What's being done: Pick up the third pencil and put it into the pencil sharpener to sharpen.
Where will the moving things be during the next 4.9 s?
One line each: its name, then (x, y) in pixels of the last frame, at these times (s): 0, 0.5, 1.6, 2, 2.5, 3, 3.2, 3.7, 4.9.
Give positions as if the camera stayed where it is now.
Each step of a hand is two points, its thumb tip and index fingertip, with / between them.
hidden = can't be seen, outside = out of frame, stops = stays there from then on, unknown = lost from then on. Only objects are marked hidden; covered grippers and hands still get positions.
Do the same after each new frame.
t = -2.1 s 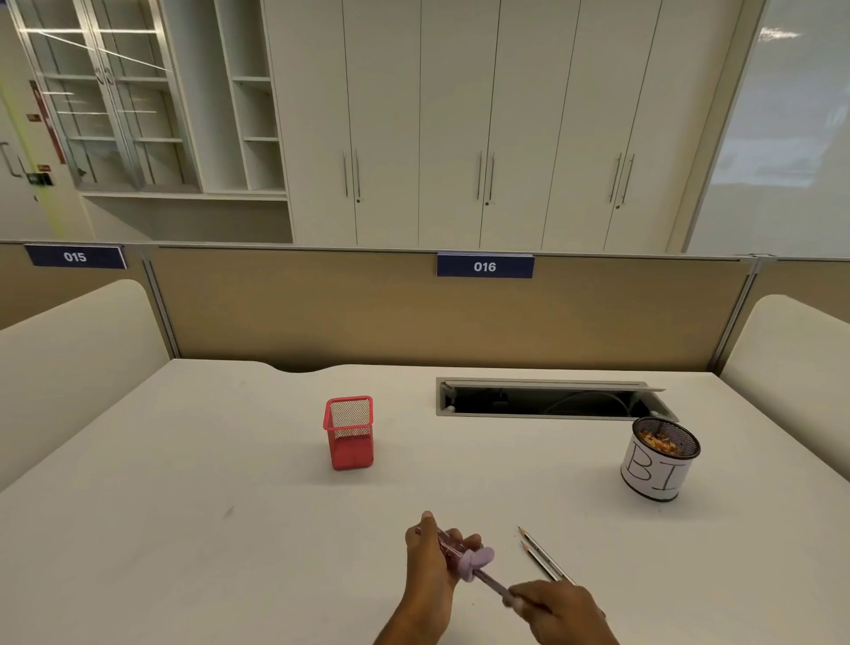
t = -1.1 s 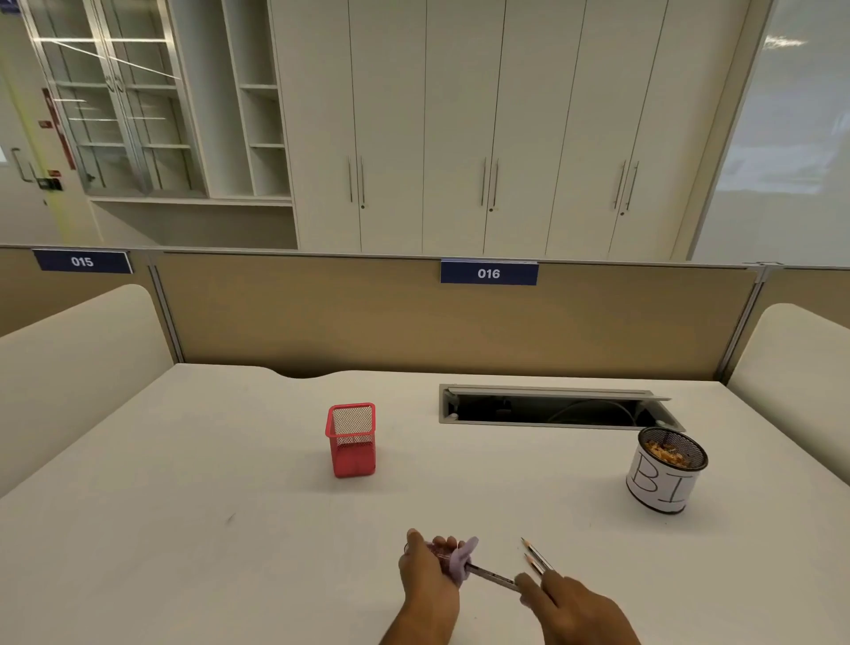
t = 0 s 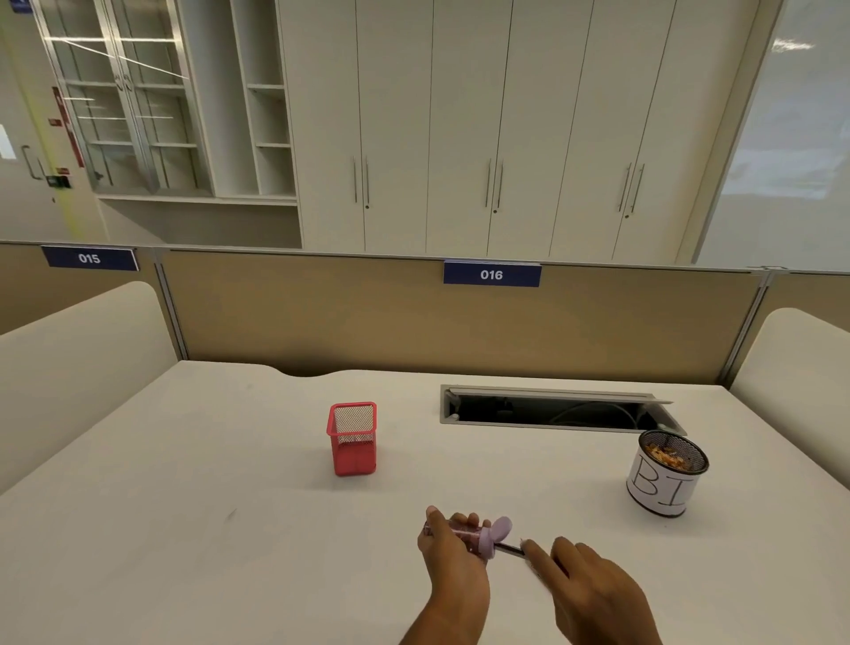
striped pencil: (523, 553) (529, 591) (527, 601) (505, 575) (518, 606) (506, 582) (507, 601) (503, 579) (503, 586)
clear purple pencil sharpener body: (460, 535) (467, 543) (470, 540) (445, 553) (461, 544) (452, 546) (458, 544) (454, 554) (462, 555)
purple sharpener cap with flip lid: (489, 541) (489, 559) (493, 562) (469, 561) (482, 564) (476, 559) (478, 565) (478, 567) (485, 570)
left hand: (429, 505)/(451, 515) (441, 509)/(461, 527) (449, 504)/(465, 524) (426, 524)/(442, 542) (439, 511)/(452, 528) (429, 514)/(450, 530) (437, 508)/(450, 525) (429, 521)/(450, 539) (437, 522)/(455, 537)
right hand: (552, 540)/(534, 542) (533, 594)/(530, 614) (510, 594)/(517, 610) (504, 563)/(519, 584) (509, 599)/(511, 628) (508, 572)/(508, 588) (504, 597)/(509, 628) (508, 582)/(510, 605) (494, 568)/(497, 629)

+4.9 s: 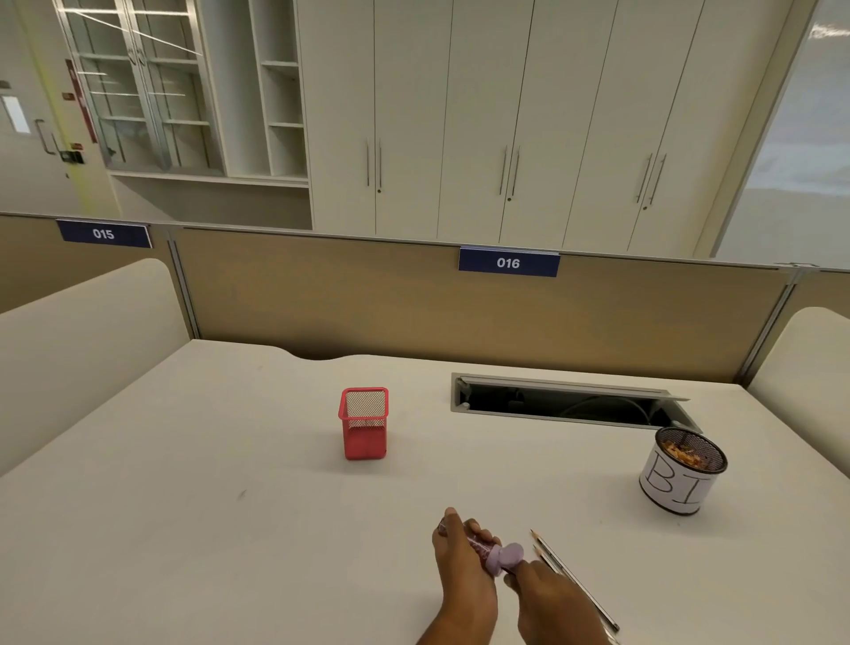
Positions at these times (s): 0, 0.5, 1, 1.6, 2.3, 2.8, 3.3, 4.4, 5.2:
striped pencil: (517, 577) (528, 588) (539, 600) (549, 591) (549, 625) (543, 605) (528, 597) (520, 596) (534, 593)
clear purple pencil sharpener body: (474, 544) (486, 538) (432, 525) (434, 567) (446, 583) (448, 571) (448, 574) (450, 524) (462, 530)
purple sharpener cap with flip lid: (498, 560) (506, 563) (451, 536) (456, 575) (469, 574) (474, 565) (480, 585) (476, 547) (489, 553)
left hand: (450, 510)/(468, 526) (472, 500)/(482, 518) (417, 496)/(432, 511) (419, 537)/(430, 553) (455, 577)/(447, 563) (444, 554)/(454, 561) (453, 548)/(459, 568) (451, 510)/(462, 512) (460, 524)/(469, 521)

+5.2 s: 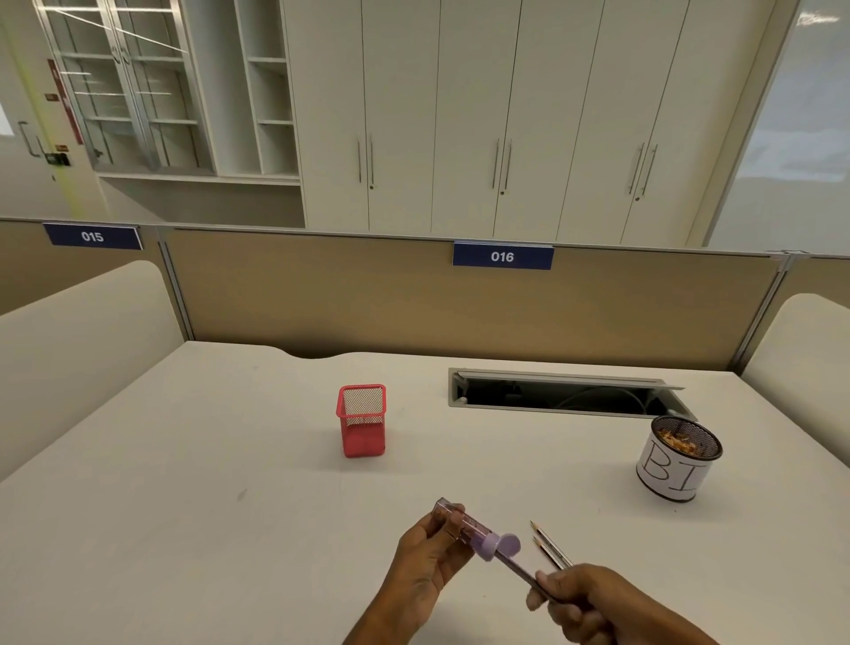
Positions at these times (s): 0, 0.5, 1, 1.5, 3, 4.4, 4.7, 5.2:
striped pencil: (534, 582) (534, 551) (541, 568) (528, 580) (531, 555) (553, 595) (545, 602) (513, 598)
clear purple pencil sharpener body: (462, 523) (461, 521) (461, 521) (466, 522) (470, 510) (409, 528) (419, 544) (448, 563)
purple sharpener cap with flip lid: (489, 545) (492, 534) (490, 537) (491, 545) (498, 529) (436, 525) (431, 525) (450, 529)
left hand: (460, 517)/(469, 514) (462, 517)/(471, 514) (461, 518)/(469, 515) (466, 517)/(475, 512) (470, 507)/(480, 503) (403, 526)/(419, 523) (442, 531)/(440, 534) (471, 583)/(472, 561)
right hand: (528, 588)/(529, 610) (542, 562)/(530, 577) (514, 563)/(529, 555) (520, 585)/(530, 603) (528, 539)/(530, 572) (537, 601)/(535, 627) (539, 618)/(525, 614) (504, 610)/(491, 608)

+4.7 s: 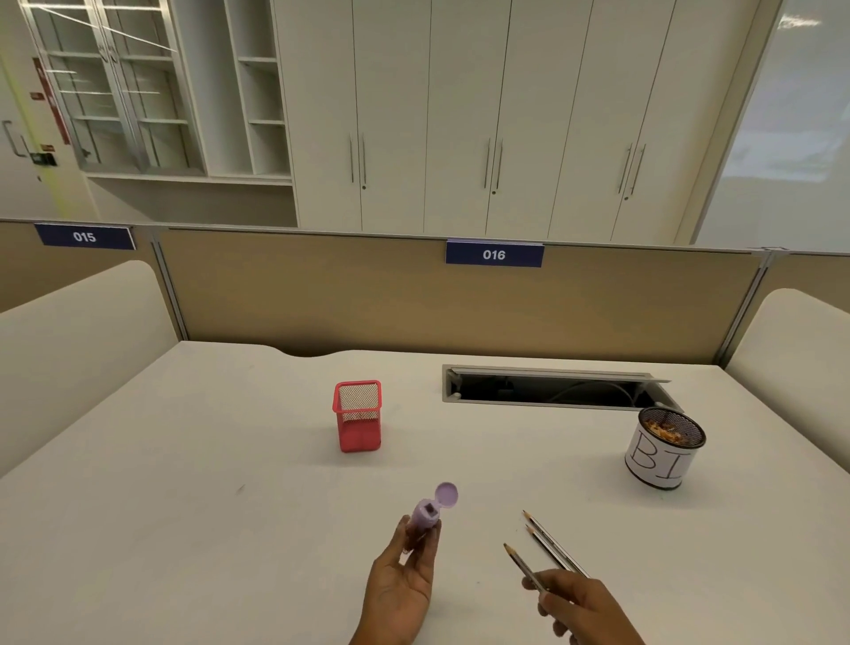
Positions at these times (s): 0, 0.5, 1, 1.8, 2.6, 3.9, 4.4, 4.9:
striped pencil: (537, 582) (506, 579) (501, 575) (497, 570) (519, 575) (535, 529) (545, 518) (544, 557)
clear purple pencil sharpener body: (416, 531) (444, 548) (421, 557) (428, 545) (453, 548) (479, 510) (480, 499) (495, 527)
purple sharpener cap with flip lid: (426, 512) (445, 515) (431, 542) (449, 549) (474, 554) (495, 513) (499, 501) (511, 532)
left hand: (437, 517)/(436, 521) (465, 564)/(466, 546) (441, 569)/(430, 544) (447, 561)/(454, 529) (468, 591)/(478, 545) (491, 548)/(492, 521) (497, 548)/(494, 508) (491, 573)/(506, 539)
right hand: (530, 598)/(517, 595) (498, 591)/(485, 590) (494, 588)/(482, 591) (486, 594)/(487, 551) (514, 565)/(513, 588) (537, 536)/(532, 545) (524, 535)/(531, 517) (539, 553)/(546, 576)

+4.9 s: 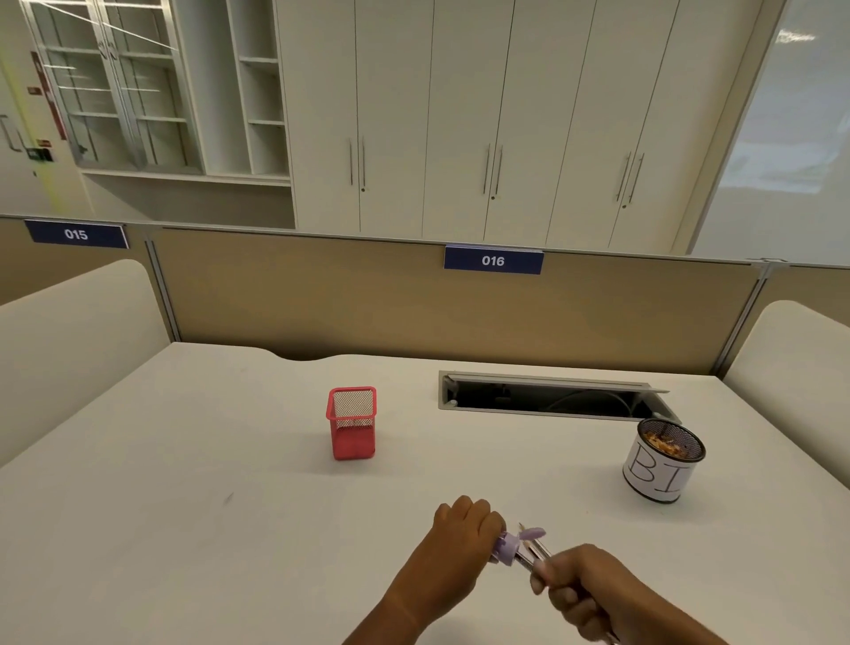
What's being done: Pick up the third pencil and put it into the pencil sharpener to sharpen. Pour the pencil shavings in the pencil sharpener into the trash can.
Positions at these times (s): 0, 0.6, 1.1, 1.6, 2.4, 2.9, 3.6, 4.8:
striped pencil: (542, 576) (527, 558) (544, 600) (546, 602) (547, 643) (565, 623) (544, 579) (576, 600)
clear purple pencil sharpener body: (491, 543) (483, 537) (501, 558) (489, 560) (458, 538) (439, 548) (440, 574) (463, 583)
purple sharpener cap with flip lid: (507, 548) (499, 542) (515, 565) (507, 565) (475, 541) (452, 541) (449, 555) (464, 549)
left hand: (487, 590)/(502, 555) (494, 537)/(495, 518) (492, 610)/(506, 571) (507, 633)/(503, 571) (468, 548)/(472, 540) (454, 560)/(456, 554) (461, 580)/(463, 574) (470, 563)/(486, 561)
right hand: (537, 571)/(544, 597) (532, 560)/(532, 587) (534, 592)/(548, 608) (534, 581)/(533, 595) outside (535, 586)/(520, 592) (535, 630)/(533, 599) (470, 567)/(454, 541)

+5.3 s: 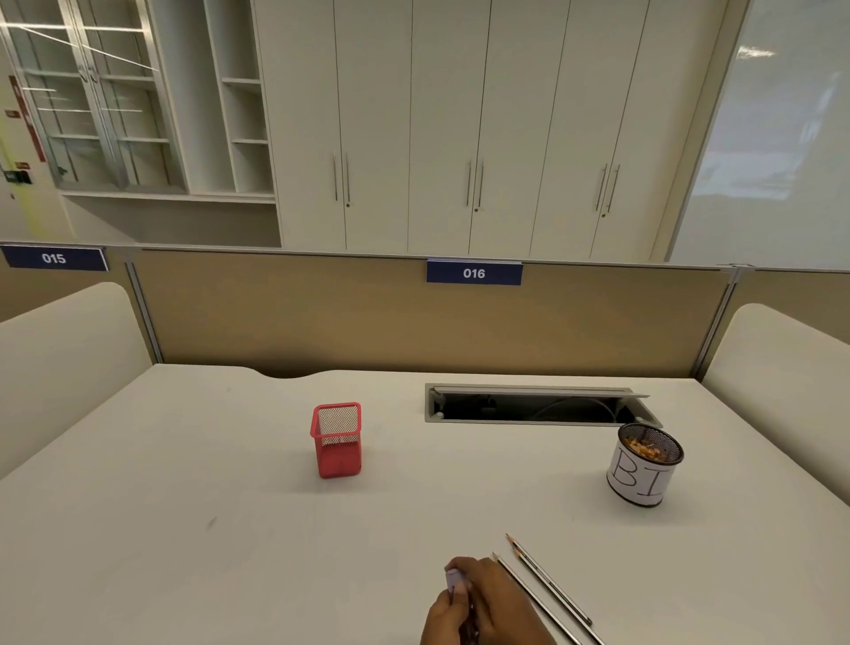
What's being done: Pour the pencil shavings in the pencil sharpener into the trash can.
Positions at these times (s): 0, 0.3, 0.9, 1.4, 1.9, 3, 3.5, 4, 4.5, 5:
clear purple pencil sharpener body: (465, 606) (483, 589) (507, 588) (502, 579) (502, 575) (653, 482) (686, 436) (679, 438) (688, 434) (692, 440)
purple sharpener cap with flip lid: (456, 579) (479, 563) (495, 568) (486, 556) (472, 529) (588, 449) (625, 427) (635, 439) (634, 429) (630, 435)
left hand: (455, 582)/(479, 593) (402, 631)/(403, 615) (484, 570)/(520, 550) (485, 558)/(507, 532) (485, 560)/(486, 528) (585, 451)/(599, 455) (630, 426)/(628, 425) (644, 433)/(633, 432) (639, 422)/(629, 415) (635, 427)/(629, 420)
right hand: (456, 573)/(439, 558) (456, 600)/(454, 577) (480, 577)/(471, 577) (475, 579)/(466, 566) (481, 572)/(472, 543) (648, 478)/(636, 463) (681, 436)/(684, 426) (678, 440)/(681, 426) (694, 432)/(699, 418) (693, 438)/(699, 426)

